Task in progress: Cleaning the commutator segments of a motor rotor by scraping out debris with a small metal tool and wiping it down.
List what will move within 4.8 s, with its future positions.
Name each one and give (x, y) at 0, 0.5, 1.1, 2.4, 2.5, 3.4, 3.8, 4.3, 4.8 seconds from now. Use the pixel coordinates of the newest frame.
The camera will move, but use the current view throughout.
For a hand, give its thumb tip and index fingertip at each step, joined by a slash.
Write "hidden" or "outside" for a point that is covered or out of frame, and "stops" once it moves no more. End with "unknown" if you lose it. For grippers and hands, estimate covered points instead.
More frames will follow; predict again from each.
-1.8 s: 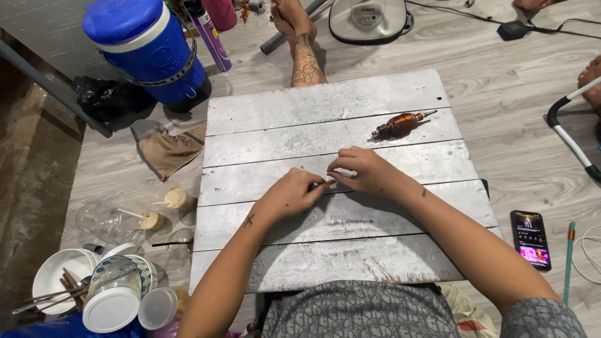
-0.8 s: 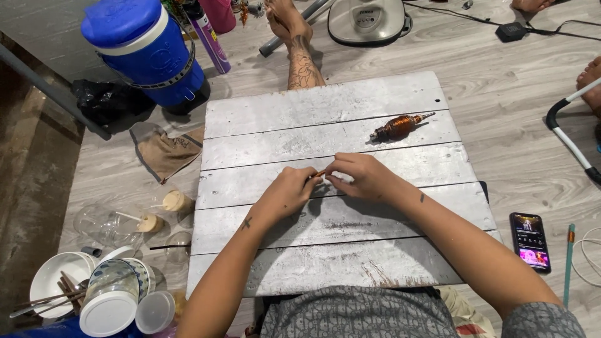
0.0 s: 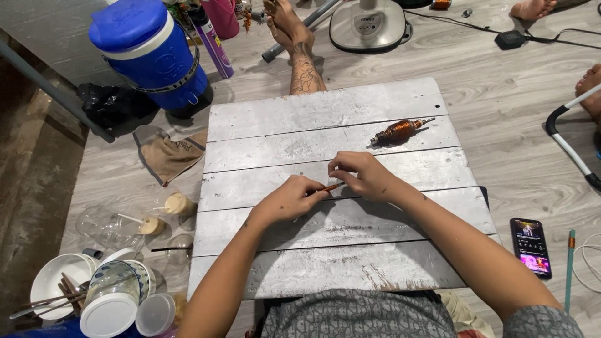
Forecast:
thin metal rod wound with copper wire: (322, 190) (309, 167) (315, 179) (309, 172) (316, 179) (320, 188) (309, 170) (314, 182) (315, 178)
left hand: (322, 194)/(326, 199) (312, 172)/(314, 181) (314, 182)/(316, 189) (314, 175)/(315, 182) (321, 184)/(321, 191) (323, 191)/(322, 194) (311, 173)/(312, 181) (318, 185)/(315, 190) (318, 183)/(319, 190)
right hand: (332, 171)/(332, 173) (332, 173)/(333, 174) (326, 183)/(328, 180) (331, 180)/(331, 178) (335, 175)/(333, 174) (334, 168)/(333, 167) (329, 182)/(330, 181) (329, 177)/(327, 177) (333, 176)/(334, 173)

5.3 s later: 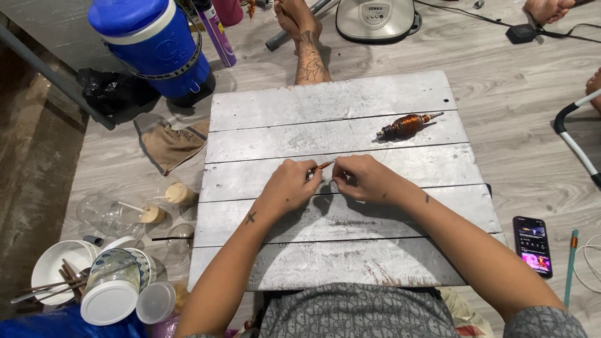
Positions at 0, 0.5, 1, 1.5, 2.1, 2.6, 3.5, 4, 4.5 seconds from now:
thin metal rod wound with copper wire: (316, 168) (325, 191) (313, 169) (312, 162) (314, 163) (313, 163) (310, 158) (320, 171) (314, 170)
left hand: (319, 172)/(315, 179) (327, 192)/(328, 199) (322, 171)/(322, 177) (321, 162)/(322, 164) (324, 164)/(323, 165) (323, 163)/(322, 165) (322, 156)/(321, 163) (325, 173)/(326, 180) (317, 174)/(318, 182)
right hand: (337, 182)/(338, 179) (339, 167)/(339, 166) (336, 180)/(339, 180) (346, 255)/(341, 234) (380, 323)/(379, 333) (377, 316)/(392, 327) (340, 163)/(337, 142) (339, 175)/(343, 179) (329, 177)/(329, 176)

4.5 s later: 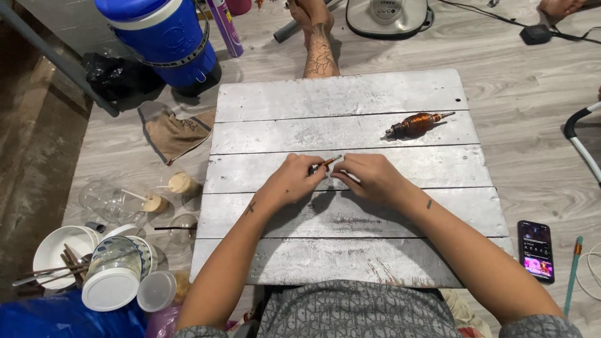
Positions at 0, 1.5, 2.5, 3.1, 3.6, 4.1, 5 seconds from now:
thin metal rod wound with copper wire: (320, 165) (319, 164) (313, 160) (321, 177) (314, 164) (314, 163) (331, 188)
left hand: (323, 169)/(323, 177) (322, 168)/(326, 172) (316, 164)/(321, 168) (327, 182)/(327, 189) (316, 168)/(320, 174) (317, 166)/(321, 171) (332, 193)/(335, 198)

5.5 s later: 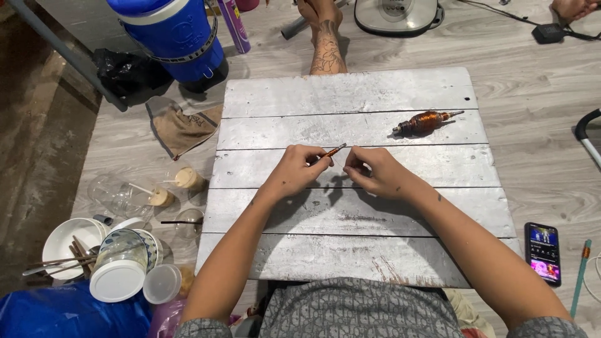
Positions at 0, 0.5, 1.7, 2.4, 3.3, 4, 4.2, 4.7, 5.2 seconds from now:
thin metal rod wound with copper wire: (324, 156) (334, 176) (321, 159) (323, 158) (325, 158) (309, 141) (301, 133) (301, 137) (291, 134)
left hand: (327, 161)/(329, 167) (338, 182)/(339, 191) (334, 158)/(335, 164) (331, 162)/(331, 164) (332, 160)/(332, 165) (321, 139)/(322, 147) (311, 131)/(315, 138) (313, 134)/(313, 144) (300, 133)/(301, 137)
right hand: (348, 171)/(349, 170) (347, 163)/(349, 162) (343, 167)/(344, 167) (347, 171)/(350, 168) (347, 172)/(347, 167) (345, 166)/(334, 151) (347, 162)/(335, 140) (421, 113)/(400, 90) (440, 133)/(419, 111)

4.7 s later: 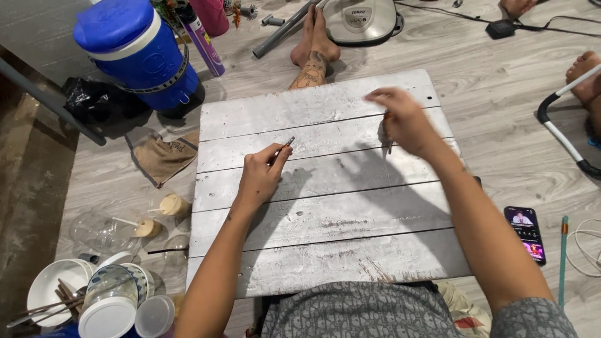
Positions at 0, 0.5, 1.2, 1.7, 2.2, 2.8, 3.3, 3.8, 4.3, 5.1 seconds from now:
thin metal rod wound with copper wire: (280, 151) (269, 150) (211, 141) (96, 139) (108, 135) (131, 138) (190, 168) (241, 203) (264, 203) (266, 228)
motor rotor with thick copper winding: (389, 127) (396, 128) (397, 126) (396, 128) (395, 126) (403, 122) stops
left hand: (290, 147)/(292, 157) (278, 148)/(280, 152) (217, 133)/(222, 139) (103, 126)/(117, 131) (113, 128)/(131, 142) (137, 132)/(149, 143) (198, 156)/(208, 167) (261, 198)/(262, 207) (278, 202)/(277, 199) (289, 227)/(290, 212)
right hand: (390, 118)/(367, 99) (412, 134)/(390, 116) (400, 135)/(396, 110) (402, 135)/(395, 113) (402, 135)/(394, 112) (367, 139)/(358, 98) (235, 170)/(229, 150) (269, 192)/(268, 193) (287, 212)/(287, 209) (304, 210)/(302, 206)

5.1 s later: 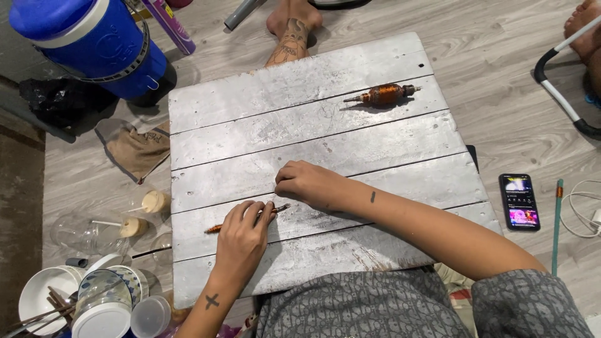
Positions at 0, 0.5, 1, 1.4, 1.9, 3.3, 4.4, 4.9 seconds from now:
left hand: (270, 216)/(269, 201) (262, 218)/(266, 200) (294, 147)/(297, 122) (306, 122)/(307, 120) (281, 126)/(285, 126) (284, 134)/(287, 132) (292, 135)/(294, 145) (273, 137)/(275, 139)
right hand: (283, 198)/(281, 194) (310, 142)/(301, 142) (343, 115)/(329, 100) (340, 121)/(333, 107) (330, 122)/(322, 107) (319, 132)/(318, 127) (322, 133)/(312, 124) (330, 114)/(323, 111)

